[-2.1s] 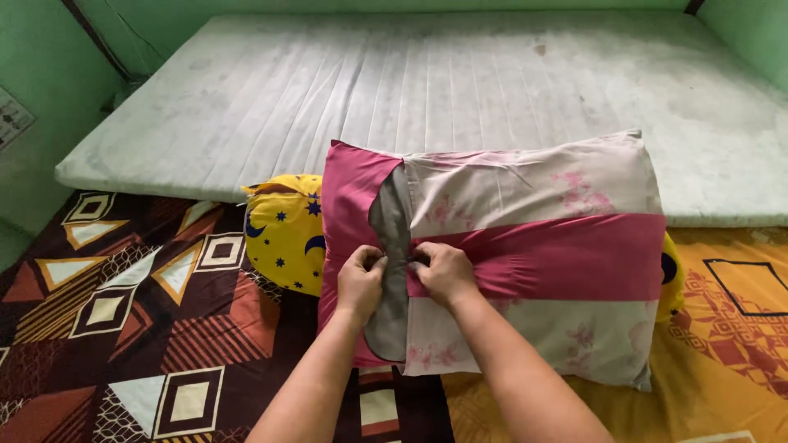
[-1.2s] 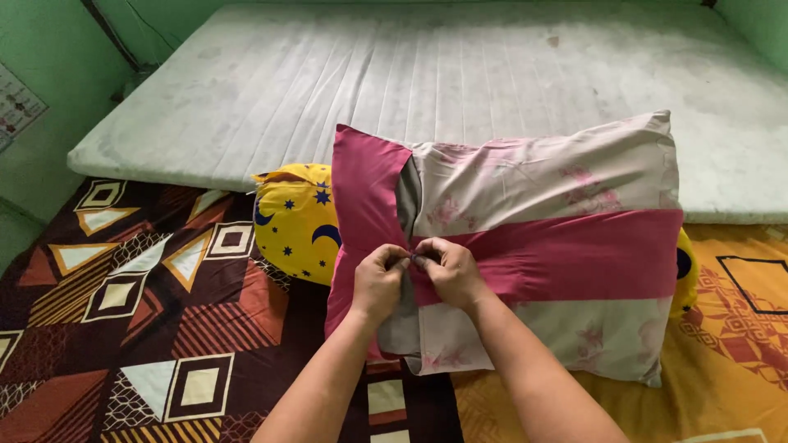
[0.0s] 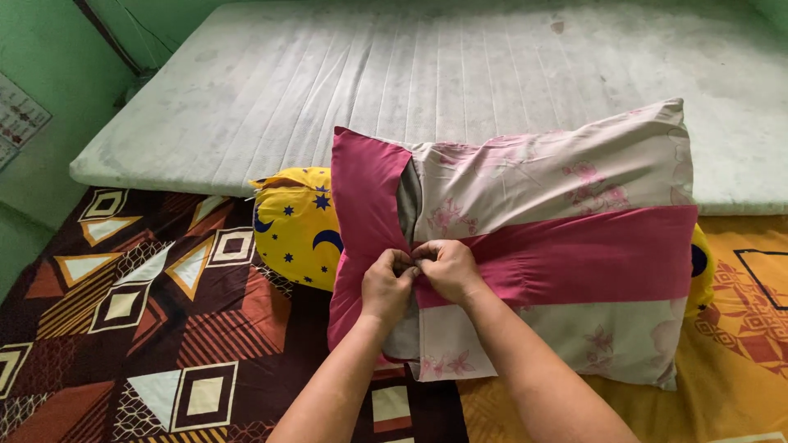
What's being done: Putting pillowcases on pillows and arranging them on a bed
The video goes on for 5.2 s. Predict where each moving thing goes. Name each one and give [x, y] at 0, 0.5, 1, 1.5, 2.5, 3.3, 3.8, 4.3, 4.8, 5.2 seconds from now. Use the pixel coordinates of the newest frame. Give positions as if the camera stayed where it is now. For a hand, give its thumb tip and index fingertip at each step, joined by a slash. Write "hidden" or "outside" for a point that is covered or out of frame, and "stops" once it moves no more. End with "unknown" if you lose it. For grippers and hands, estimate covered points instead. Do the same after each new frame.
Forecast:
pink and white patchwork pillow: [512, 251] [513, 253] [509, 250] [504, 251] [508, 258] [487, 269] [523, 203] [510, 276] [493, 288] [487, 291]
left hand: [415, 267]/[408, 259] [411, 264]/[408, 257] [409, 258]/[392, 222] [388, 317]/[358, 294] [421, 358]/[407, 355] [342, 223]/[343, 223] [341, 125]/[335, 118] [308, 283]/[321, 266] [410, 250]/[391, 210] [429, 242]/[405, 197]
right hand: [419, 260]/[415, 254] [417, 258]/[417, 253] [463, 234]/[476, 222] [419, 237]/[430, 215] [416, 214]/[423, 192] [646, 242]/[657, 228] [754, 187]/[754, 158] [711, 331]/[696, 303] [575, 260]/[615, 217] [553, 255]/[591, 209]

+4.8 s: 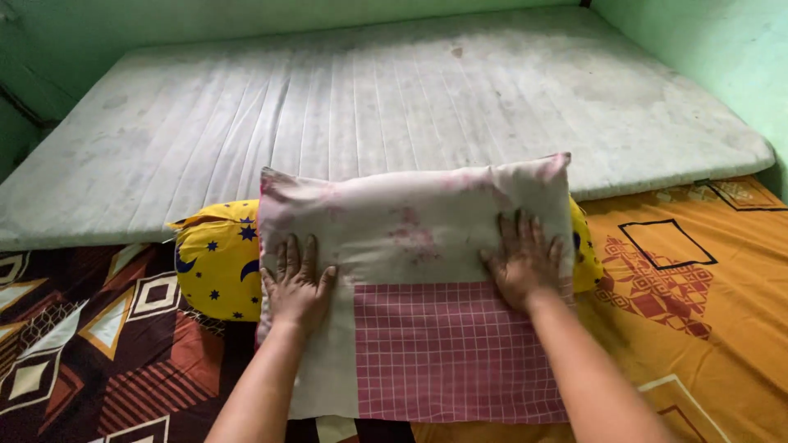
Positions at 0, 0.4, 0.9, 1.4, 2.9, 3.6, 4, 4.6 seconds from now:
pink and white patchwork pillow: [416, 289] [409, 290] [413, 286] [418, 298] [417, 284] [575, 131] outside outside
left hand: [336, 268]/[311, 234] [351, 258]/[322, 219] [352, 255]/[322, 221] [361, 346]/[324, 301] [294, 310]/[281, 314] [402, 91]/[395, 91] [682, 43]/[660, 38] outside
right hand: [481, 250]/[505, 208] [462, 250]/[486, 203] [458, 246]/[480, 207] [451, 327]/[489, 269] [552, 279]/[567, 274] [761, 192]/[769, 204] outside outside

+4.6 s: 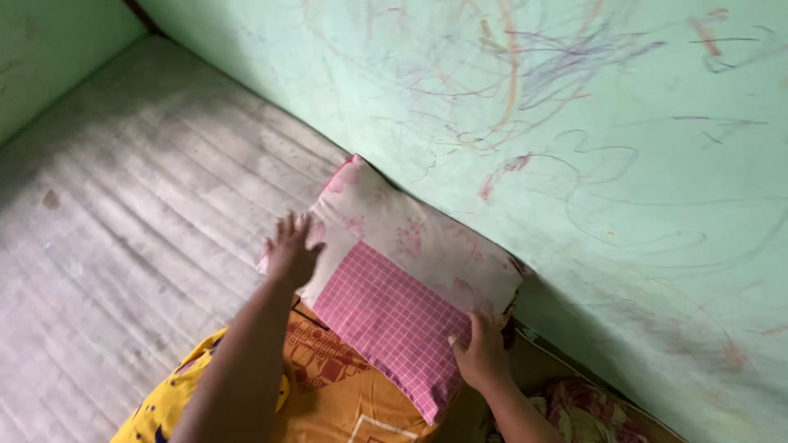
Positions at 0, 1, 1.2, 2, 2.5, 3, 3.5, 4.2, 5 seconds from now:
pink and white patchwork pillow: [396, 281] [401, 228] stops
left hand: [326, 245]/[307, 211] outside outside unknown
right hand: [454, 334]/[474, 311] outside outside outside unknown

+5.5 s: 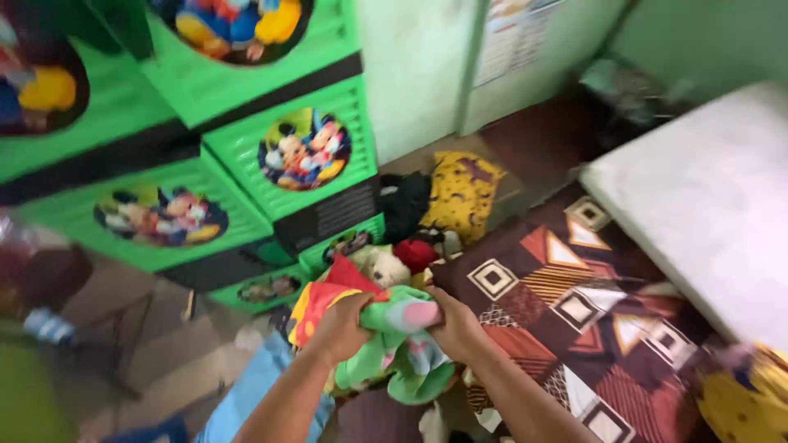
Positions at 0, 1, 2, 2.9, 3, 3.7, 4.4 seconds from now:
green multicolored cloth: [388, 338] outside hidden outside outside hidden hidden
left hand: [374, 333]/[375, 300] outside unknown
right hand: [425, 329]/[424, 294] outside unknown

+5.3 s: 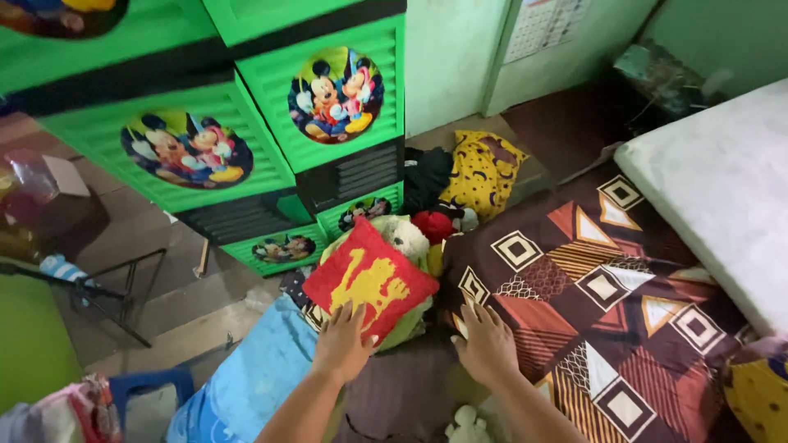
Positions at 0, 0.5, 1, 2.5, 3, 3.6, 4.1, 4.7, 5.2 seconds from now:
purple pillow: [404, 391] [404, 391] [389, 399] [429, 388] [563, 417] outside outside outside outside
left hand: [372, 339]/[361, 302] [384, 345]/[371, 320] [366, 392]/[349, 367] [418, 358]/[406, 361] [609, 371]/[601, 363] outside outside outside outside
right hand: [456, 339]/[468, 303] [426, 336]/[430, 310] [402, 370]/[402, 347] [499, 398]/[501, 353] outside outside outside outside outside

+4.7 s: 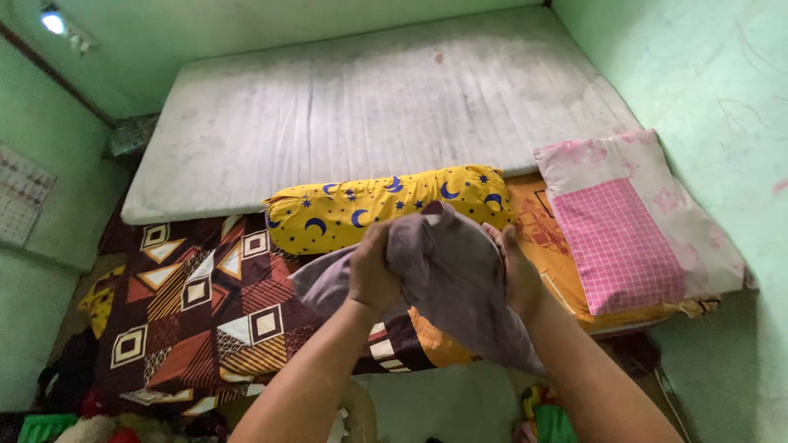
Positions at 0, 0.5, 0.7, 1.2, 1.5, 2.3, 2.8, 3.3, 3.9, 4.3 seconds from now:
purple pillow: [431, 281] [390, 234] [376, 244] [377, 235] [383, 248] [381, 264] [380, 251] [385, 263] [386, 257] [385, 256]
left hand: [414, 253]/[399, 222] [349, 190]/[345, 167] [294, 195]/[293, 178] [330, 233]/[310, 211] [359, 266]/[343, 247] [364, 277]/[349, 257] [363, 263]/[346, 243] [366, 273]/[350, 265] [335, 220]/[321, 208] [328, 222]/[327, 210]
right hand: [509, 228]/[471, 230] [497, 294]/[496, 279] [512, 268]/[497, 251] [436, 231]/[449, 205] [425, 260]/[442, 237] [422, 264]/[440, 243] [421, 250]/[438, 228] [422, 254]/[441, 246] [428, 221]/[440, 201] [461, 204]/[471, 192]

